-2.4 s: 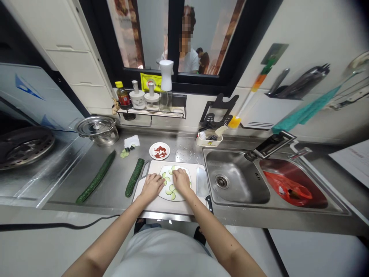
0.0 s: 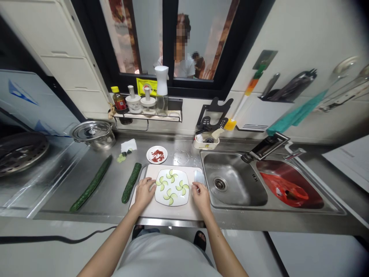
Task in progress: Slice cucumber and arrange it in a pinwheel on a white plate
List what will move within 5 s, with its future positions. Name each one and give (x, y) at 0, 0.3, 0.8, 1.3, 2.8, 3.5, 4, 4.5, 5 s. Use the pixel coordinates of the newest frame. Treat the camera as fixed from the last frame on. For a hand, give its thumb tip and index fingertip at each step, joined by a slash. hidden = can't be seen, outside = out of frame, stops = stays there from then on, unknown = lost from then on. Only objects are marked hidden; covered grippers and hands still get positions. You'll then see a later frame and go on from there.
left hand: (154, 185)/(156, 181) (153, 178)/(153, 174) (152, 156)/(152, 157) (158, 154)/(158, 155) (169, 173)/(169, 172) (170, 174)/(170, 174) (169, 173)/(170, 173) (170, 174)/(170, 174) (164, 168)/(165, 168)
right hand: (195, 185)/(191, 184) (194, 186)/(192, 185) (188, 189)/(185, 191) (191, 189)/(189, 189) (175, 173)/(176, 175) (175, 174)/(175, 176) (176, 174)/(176, 175) (175, 174)/(175, 175) (183, 174)/(180, 176)

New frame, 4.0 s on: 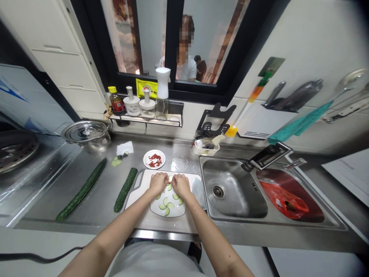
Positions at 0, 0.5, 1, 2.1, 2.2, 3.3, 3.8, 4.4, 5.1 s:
small red chili piece: hidden hidden hidden hidden hidden (172, 183) (174, 186) (177, 192) (180, 195)
left hand: (166, 180)/(167, 180) (167, 181)/(167, 181) (161, 174)/(162, 174) (152, 162)/(150, 165) (152, 162)/(150, 164) (172, 182)/(169, 186) (175, 185)/(172, 190) (175, 193)/(175, 192) (177, 194)/(178, 195)
right hand: (174, 181)/(174, 182) (172, 181)/(172, 183) (180, 182)/(178, 184) (183, 189)/(180, 190) (183, 189)/(181, 190) (174, 184)/(172, 182) (177, 187)/(175, 188) (183, 193)/(182, 195) (181, 195)/(181, 196)

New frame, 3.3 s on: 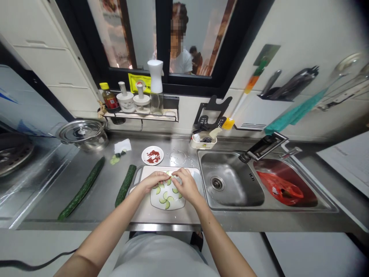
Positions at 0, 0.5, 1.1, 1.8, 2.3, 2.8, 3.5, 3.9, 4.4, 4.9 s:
small red chili piece: (171, 177) (173, 180) (176, 186) (179, 188) stops
left hand: (170, 176)/(168, 180) (173, 179)/(171, 184) (175, 187)/(175, 186) (177, 188)/(178, 189) (176, 188)/(177, 188) (176, 188)/(177, 187) (175, 186)/(176, 186) (175, 185)/(176, 185) (148, 161)/(148, 161) (145, 155)/(147, 155)
right hand: (173, 178)/(171, 176) (176, 181)/(174, 182) (183, 186)/(182, 188) (181, 189)/(181, 190) (183, 188)/(183, 188) (182, 188)/(182, 188) (183, 187)/(183, 186) stops

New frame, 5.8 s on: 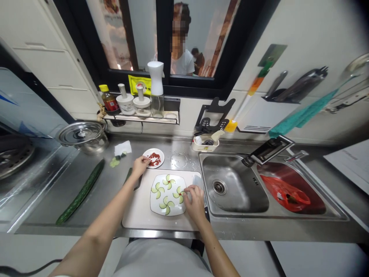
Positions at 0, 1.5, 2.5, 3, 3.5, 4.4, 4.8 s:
small red chili piece: (150, 158) (169, 199) (166, 202) stops
left hand: (150, 160)/(150, 160) (168, 199)/(168, 199) (164, 202)/(165, 203) stops
right hand: (186, 193)/(184, 192) (169, 198)/(169, 203) (169, 203)/(168, 207) stops

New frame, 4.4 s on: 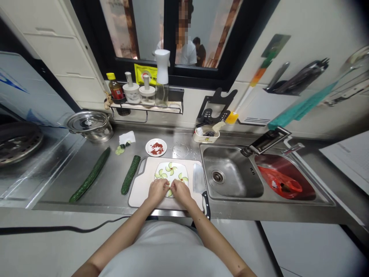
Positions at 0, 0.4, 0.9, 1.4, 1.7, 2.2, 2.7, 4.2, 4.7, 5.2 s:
small red chili piece: hidden hidden hidden hidden hidden hidden hidden (151, 147) (165, 167) (169, 176)
left hand: (167, 186)/(168, 185) (167, 186)/(168, 186) (167, 186)/(168, 186) (160, 171)/(160, 171) (151, 158)/(151, 157) (155, 151)/(154, 153) (151, 150)/(153, 150) (154, 145)/(153, 147) (166, 166)/(164, 170) (170, 175)/(168, 179)
right hand: (173, 186)/(172, 188) (172, 186)/(171, 188) (173, 186)/(172, 188) (184, 181)/(182, 183) (185, 182)/(182, 184) (185, 182)/(183, 184) (186, 182)/(184, 184) (184, 181)/(182, 184) (178, 175)/(176, 177) (171, 178)/(169, 179)

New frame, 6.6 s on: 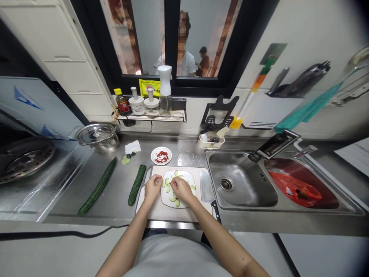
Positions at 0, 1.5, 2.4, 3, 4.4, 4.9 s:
left hand: (162, 180)/(162, 179) (164, 182)/(164, 181) (166, 183)/(166, 182) (160, 187)/(159, 184) (168, 202)/(165, 196) (167, 200)/(166, 194)
right hand: (173, 183)/(172, 185) (172, 181)/(171, 184) (172, 182)/(170, 184) (196, 192)/(194, 194) (192, 200)/(192, 198) (193, 198)/(194, 196)

